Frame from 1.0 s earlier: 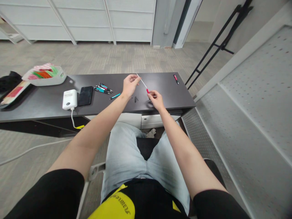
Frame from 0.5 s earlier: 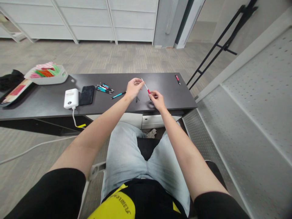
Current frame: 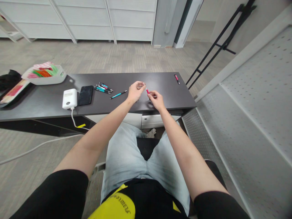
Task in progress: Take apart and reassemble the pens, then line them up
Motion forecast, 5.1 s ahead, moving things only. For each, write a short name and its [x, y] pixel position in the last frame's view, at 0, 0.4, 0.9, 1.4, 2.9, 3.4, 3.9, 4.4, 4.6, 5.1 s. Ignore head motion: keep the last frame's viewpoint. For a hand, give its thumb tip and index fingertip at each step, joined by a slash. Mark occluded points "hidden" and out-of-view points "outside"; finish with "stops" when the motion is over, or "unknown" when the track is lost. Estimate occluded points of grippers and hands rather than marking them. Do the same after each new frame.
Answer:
left hand: [145, 87]/[144, 86] [145, 87]/[143, 86] [145, 88]/[143, 87] [147, 90]/[145, 88] [137, 80]/[135, 84] [136, 82]/[135, 85] [136, 83]/[136, 86] [138, 83]/[137, 86] [141, 84]/[139, 88] [135, 96]/[135, 95]

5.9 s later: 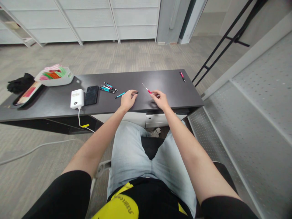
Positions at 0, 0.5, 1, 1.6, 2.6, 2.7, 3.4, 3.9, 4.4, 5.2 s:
red click pen: [151, 94] [150, 96] [147, 97] [147, 98] stops
white ink refill: [146, 87] [141, 93] [140, 96] [140, 96] [141, 95] [141, 96] hidden hidden hidden hidden
black pen grip section: [136, 94] [133, 94] [132, 93] [132, 93] [134, 93] [135, 94] [142, 97] stops
left hand: [137, 96]/[137, 94] [132, 90]/[129, 90] [132, 90]/[128, 91] [132, 90]/[129, 91] [134, 91]/[130, 93] [135, 91]/[130, 94] [141, 99]/[138, 97] [141, 99]/[139, 98] stops
right hand: [148, 95]/[150, 95] [147, 98]/[148, 98] [146, 99]/[147, 100] stops

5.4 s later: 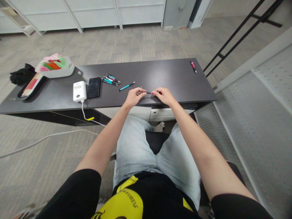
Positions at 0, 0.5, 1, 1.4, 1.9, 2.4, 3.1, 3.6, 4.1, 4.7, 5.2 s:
red click pen: [153, 92] [154, 92] [153, 93] [153, 93] [152, 93] [153, 93] [153, 93] [157, 87] [159, 86] [158, 87] [161, 84]
black pen grip section: [148, 92] [149, 92] [148, 92] [148, 92] [148, 92] [148, 93] [148, 92] [151, 85] [153, 84] [152, 84] [157, 80]
left hand: [146, 93]/[145, 93] [146, 93]/[145, 92] [146, 93]/[145, 92] [146, 93]/[146, 92] [146, 93]/[145, 92] [146, 94]/[146, 93] [147, 94]/[146, 93] [146, 95]/[145, 87] [142, 89]/[144, 89] [146, 91]/[147, 91] [157, 92]/[157, 92]
right hand: [151, 92]/[152, 95] [150, 93]/[152, 93] [150, 93]/[152, 95] [150, 92]/[153, 96] [149, 93]/[152, 95] [149, 94]/[152, 96] [150, 93]/[151, 96] [153, 86]/[155, 90] [154, 86]/[157, 89] [154, 86]/[157, 89] [158, 82]/[160, 86]

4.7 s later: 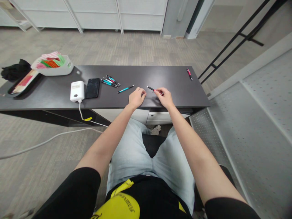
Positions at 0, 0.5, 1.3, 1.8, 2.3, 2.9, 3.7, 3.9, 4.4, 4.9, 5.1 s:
red click pen: [156, 91] [159, 88] [154, 93] [153, 94] stops
black pen grip section: [151, 88] [156, 84] [149, 91] [147, 93] stops
left hand: [145, 95]/[146, 95] [155, 95]/[155, 96] [143, 96]/[141, 94] [142, 94]/[140, 92] [143, 96]/[141, 94] [142, 92]/[141, 96] [142, 94]/[142, 95] [142, 93]/[142, 97] stops
right hand: [153, 90]/[155, 93] [156, 86]/[159, 90] [151, 93]/[153, 95] [150, 95]/[151, 96] stops

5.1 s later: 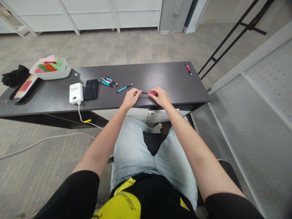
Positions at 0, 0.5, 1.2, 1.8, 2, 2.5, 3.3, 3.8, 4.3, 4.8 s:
red click pen: [150, 93] [150, 94] [154, 90] [162, 90] [163, 91] [165, 87] [165, 89] [170, 83] [170, 85] [176, 78]
black pen grip section: [144, 92] [145, 93] [148, 94] [160, 96] [165, 97] [165, 96] [167, 95] [165, 88] [167, 90] [176, 86]
small silver pen tip: [141, 92] [141, 93] [145, 96] [158, 100] hidden hidden hidden [163, 91] [164, 93] [175, 90]
left hand: [141, 91]/[140, 96] [141, 92]/[140, 96] [146, 97]/[145, 99] [145, 95]/[144, 98] stops
right hand: [148, 95]/[149, 94] [147, 93]/[148, 96] [154, 83]/[161, 82] [161, 79]/[161, 82] [158, 82]/[157, 84] [163, 88]/[163, 88] [163, 90]/[163, 79] [167, 83]/[175, 74] [168, 82]/[175, 74] [173, 78]/[175, 79]

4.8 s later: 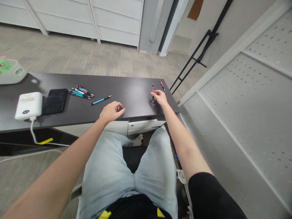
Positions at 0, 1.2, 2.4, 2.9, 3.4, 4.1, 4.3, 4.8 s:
red click pen: [153, 92] [162, 86] stops
black pen grip section: [153, 99] hidden [162, 88] stops
small silver pen tip: [153, 103] hidden [163, 90] stops
red click pen: hidden hidden hidden [85, 91] [85, 91] [89, 90] [89, 87] [108, 78]
left hand: [124, 109]/[122, 110] [124, 110]/[122, 111] [84, 88]/[90, 88] [89, 91]/[84, 88] [91, 94]/[82, 89] [79, 93]/[85, 91] [79, 92]/[84, 94] [109, 90]/[110, 89]
right hand: [150, 92]/[153, 93] [161, 85]/[162, 85] [131, 103]/[132, 103] [131, 102]/[132, 103] [131, 102]/[132, 103] [131, 102]/[132, 103] [131, 102]/[132, 103] [131, 100]/[132, 102]

